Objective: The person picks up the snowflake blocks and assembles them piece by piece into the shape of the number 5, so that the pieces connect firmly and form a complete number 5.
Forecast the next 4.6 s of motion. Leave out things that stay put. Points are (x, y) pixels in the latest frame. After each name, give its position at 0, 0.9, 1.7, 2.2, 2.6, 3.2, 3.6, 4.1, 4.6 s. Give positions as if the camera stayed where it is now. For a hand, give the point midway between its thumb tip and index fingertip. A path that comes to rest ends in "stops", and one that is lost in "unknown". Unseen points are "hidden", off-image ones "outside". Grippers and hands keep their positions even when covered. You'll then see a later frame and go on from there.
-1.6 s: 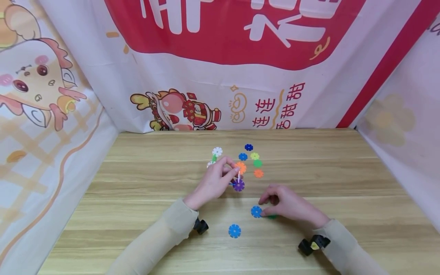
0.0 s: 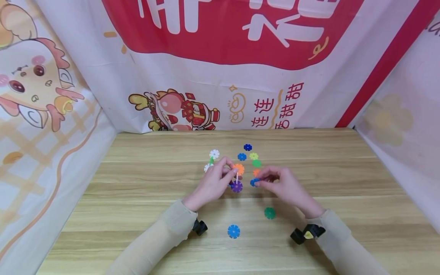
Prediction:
multicolored snowflake block assembly: (236, 186) (238, 192) (238, 198) (237, 198) (238, 194) stops
blue snowflake block: (254, 183) (249, 169) (251, 177) (250, 179) (249, 172) (247, 170) stops
left hand: (232, 170) (237, 175) (239, 178) (241, 180) (239, 176) stops
right hand: (252, 182) (249, 168) (248, 177) (248, 180) (251, 169) (255, 170) (254, 173) (253, 172) (252, 163)

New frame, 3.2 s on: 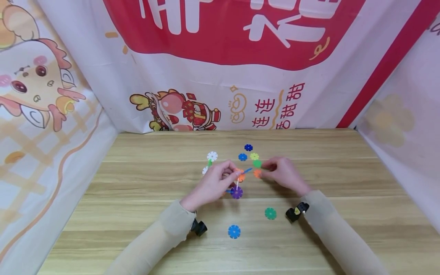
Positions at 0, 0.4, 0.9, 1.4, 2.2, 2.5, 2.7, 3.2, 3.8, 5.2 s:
multicolored snowflake block assembly: (236, 192) (237, 194) (236, 194) (236, 194) (235, 194) (235, 195) (235, 195) (233, 196) (237, 202) (232, 198)
blue snowflake block: (248, 170) (249, 171) (247, 172) (246, 172) (246, 172) (246, 174) (246, 174) (245, 177) (243, 179) (232, 173)
orange snowflake block: (258, 173) (258, 174) (256, 174) (256, 165) (255, 168) (255, 170) (254, 171) (253, 173) (249, 173) (237, 167)
left hand: (237, 174) (238, 175) (237, 176) (236, 176) (235, 176) (236, 177) (236, 177) (236, 179) (238, 173) (230, 168)
right hand: (256, 170) (255, 173) (253, 172) (253, 163) (253, 166) (253, 167) (252, 169) (251, 172) (247, 169) (247, 192)

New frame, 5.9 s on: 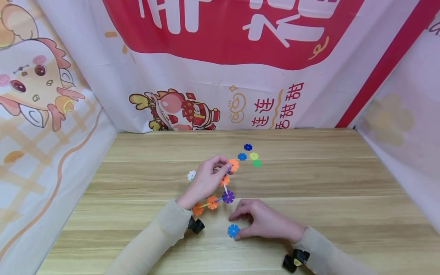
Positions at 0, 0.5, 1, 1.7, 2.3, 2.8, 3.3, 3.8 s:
multicolored snowflake block assembly: (228, 196) (228, 197) (227, 197) (228, 199) (229, 201) (231, 201) (232, 205) (233, 206)
blue snowflake block: (229, 172) (229, 172) (229, 172) (231, 175) (232, 177) (233, 177) (235, 180) (234, 181)
orange snowflake block: (234, 165) (234, 165) (233, 165) (235, 167) (237, 169) (237, 170) (238, 173) (238, 174)
blue snowflake block: (234, 231) (233, 230) (240, 220) (252, 182) (249, 168) (247, 168) (248, 171) (247, 172)
right hand: (228, 228) (228, 230) (236, 218) (248, 183) (247, 169) (245, 169) (245, 173) (244, 174)

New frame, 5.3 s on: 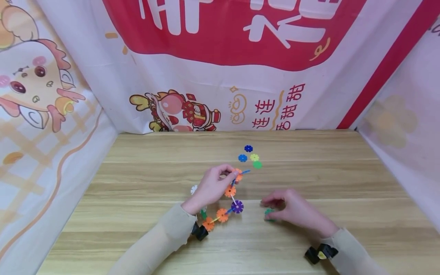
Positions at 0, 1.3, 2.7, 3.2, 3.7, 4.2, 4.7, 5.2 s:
multicolored snowflake block assembly: (237, 206) (236, 207) (236, 207) (237, 207) (237, 207) (239, 207) (240, 205) (256, 205)
blue snowflake block: (234, 183) (233, 184) (233, 184) (233, 184) (234, 185) (235, 185) (235, 183) (243, 187)
dark green snowflake block: (269, 214) (271, 216) (261, 194) (256, 175) (255, 169) (253, 169) (251, 167) (250, 163)
right hand: (259, 209) (265, 214) (257, 192) (253, 171) (253, 165) (252, 165) (250, 163) (250, 160)

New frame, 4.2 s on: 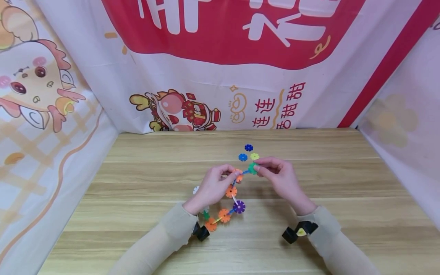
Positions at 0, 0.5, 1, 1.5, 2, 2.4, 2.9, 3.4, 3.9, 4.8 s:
multicolored snowflake block assembly: (239, 206) (240, 204) (256, 204) (254, 207) (256, 202) (260, 195) (261, 196) (262, 197) (261, 198) (262, 207)
blue snowflake block: (234, 184) (235, 183) (243, 187) (238, 189) (237, 186) (239, 184) (239, 185) (240, 186) (240, 187) (240, 194)
orange snowflake block: (239, 176) (238, 175) (243, 178) (237, 180) (235, 179) (235, 177) (235, 178) (236, 179) (236, 180) (236, 186)
blue snowflake block: (245, 173) (244, 171) (245, 171) (241, 173) (238, 170) (237, 168) (236, 169) (237, 170) (238, 171) (238, 178)
dark green snowflake block: (253, 169) (251, 166) (249, 162) (244, 164) (241, 162) (238, 160) (237, 161) (239, 162) (241, 163) (242, 168)
left hand: (237, 174) (237, 172) (238, 171) (238, 165) (235, 163) (232, 162) (231, 164) (232, 164) (235, 163) (237, 168)
right hand: (252, 165) (250, 162) (250, 159) (244, 162) (254, 156) (255, 160) (254, 162) (254, 160) (251, 158) (247, 165)

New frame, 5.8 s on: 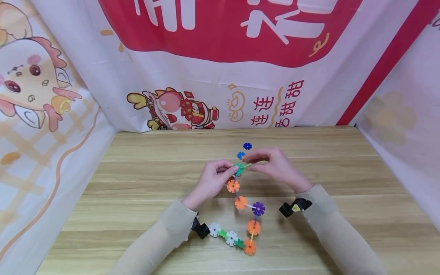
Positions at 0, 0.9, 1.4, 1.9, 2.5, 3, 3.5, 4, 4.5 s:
blue snowflake block: (241, 155) (241, 155) (242, 155) (243, 157) (249, 156) (249, 159) stops
right hand: (242, 163) (236, 154) (238, 156) (240, 157) (247, 153) (247, 155) (247, 159) stops

